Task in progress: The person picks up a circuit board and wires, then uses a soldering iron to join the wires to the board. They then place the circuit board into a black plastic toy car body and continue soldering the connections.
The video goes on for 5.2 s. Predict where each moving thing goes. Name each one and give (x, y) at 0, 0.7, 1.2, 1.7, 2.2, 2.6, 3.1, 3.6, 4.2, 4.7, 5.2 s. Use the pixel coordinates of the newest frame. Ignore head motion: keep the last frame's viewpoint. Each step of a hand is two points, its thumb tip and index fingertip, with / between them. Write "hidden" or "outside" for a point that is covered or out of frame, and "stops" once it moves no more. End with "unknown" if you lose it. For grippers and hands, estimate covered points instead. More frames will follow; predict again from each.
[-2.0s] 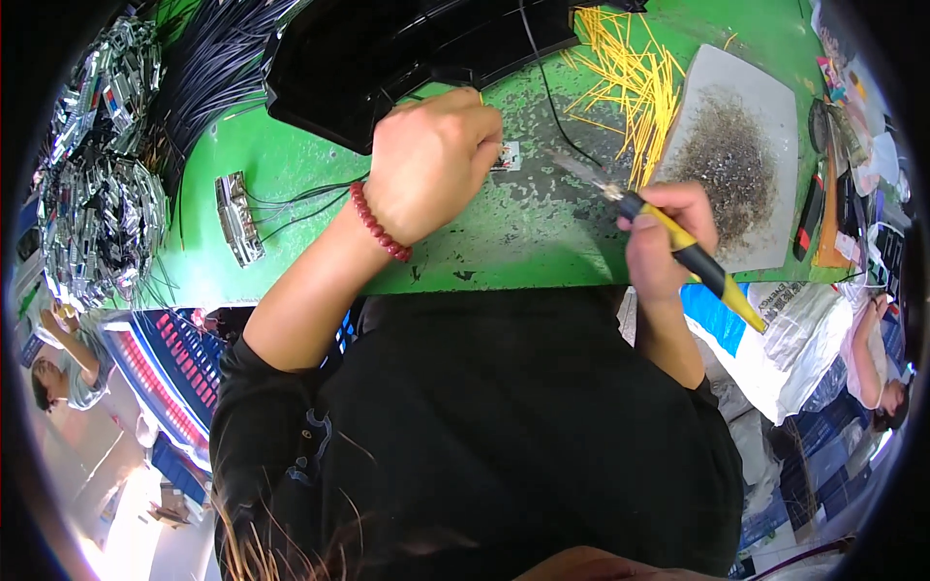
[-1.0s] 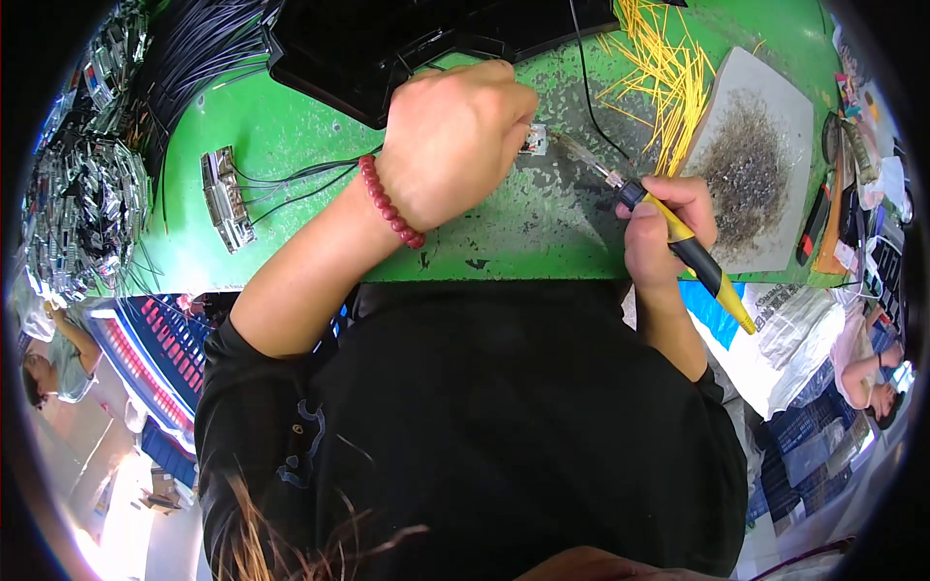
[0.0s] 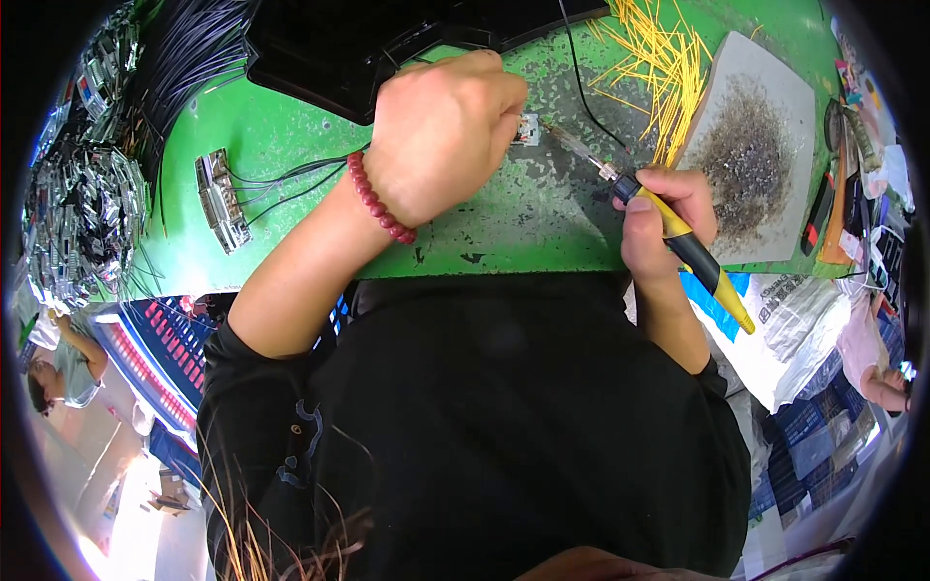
yellow and black soldering iron: (663, 224) (660, 218) (658, 219) (662, 222) (658, 223) (651, 227) (648, 227) (659, 230) (674, 200) (620, 163) (626, 160)
thin black wires attached to chrome part: (298, 176) (297, 176) (297, 175) (298, 176) (303, 173) (305, 172) (302, 174) (302, 175) (302, 182) (292, 196) (291, 196)
left hand: (508, 109)/(503, 112) (508, 115)/(504, 110) (506, 109)/(500, 109) (508, 108)/(500, 112) (508, 111)/(499, 116) (508, 114)/(496, 121) (511, 116)/(496, 122) (511, 114)/(496, 122) (507, 115)/(503, 112) (515, 119)/(503, 115) (518, 127)/(509, 120)
right hand: (626, 196)/(640, 177) (618, 188)/(634, 171) (617, 192)/(633, 173) (622, 194)/(641, 174) (616, 194)/(634, 174) (611, 200)/(630, 180) (602, 201)/(623, 182) (621, 207)/(642, 181) (629, 190)/(671, 143) (563, 128)/(578, 95) (558, 138)/(575, 99)

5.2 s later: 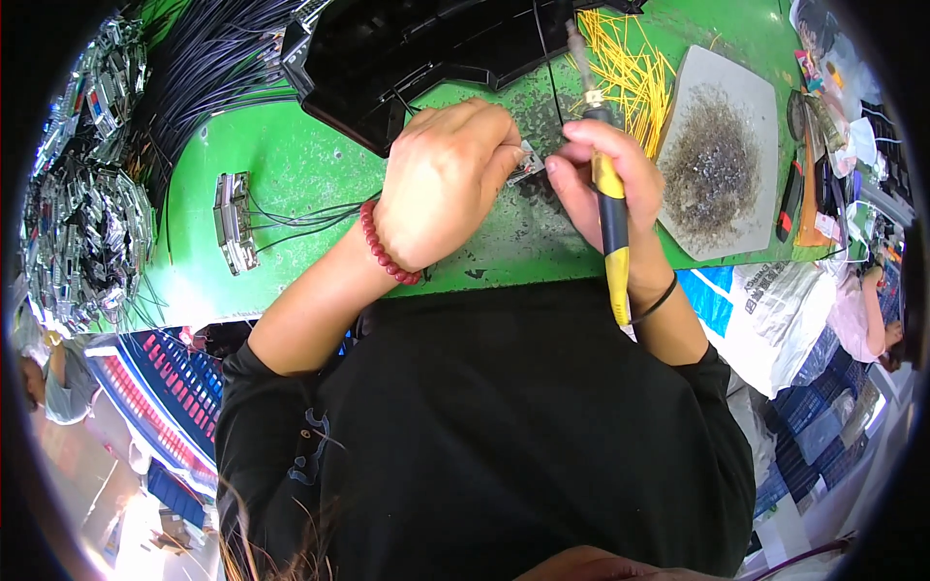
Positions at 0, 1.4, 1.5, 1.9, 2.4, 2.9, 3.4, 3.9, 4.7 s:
yellow and black soldering iron: (606, 174) (677, 180) (665, 169) (568, 177) (561, 176) (596, 184) (674, 222) (631, 233) (636, 232)
left hand: (510, 153)/(503, 147) (499, 170)/(497, 164) (496, 168)/(494, 163) (497, 170)/(501, 161) (499, 164)/(501, 154) (500, 155)/(494, 157) (497, 151)/(487, 158) stops
right hand: (545, 161)/(560, 126) (636, 143)/(654, 116) (631, 141)/(638, 118) (539, 183)/(528, 153) (527, 183)/(521, 149) (552, 168)/(551, 140) (655, 205)/(636, 162) (591, 216)/(598, 193) (596, 212)/(604, 191)

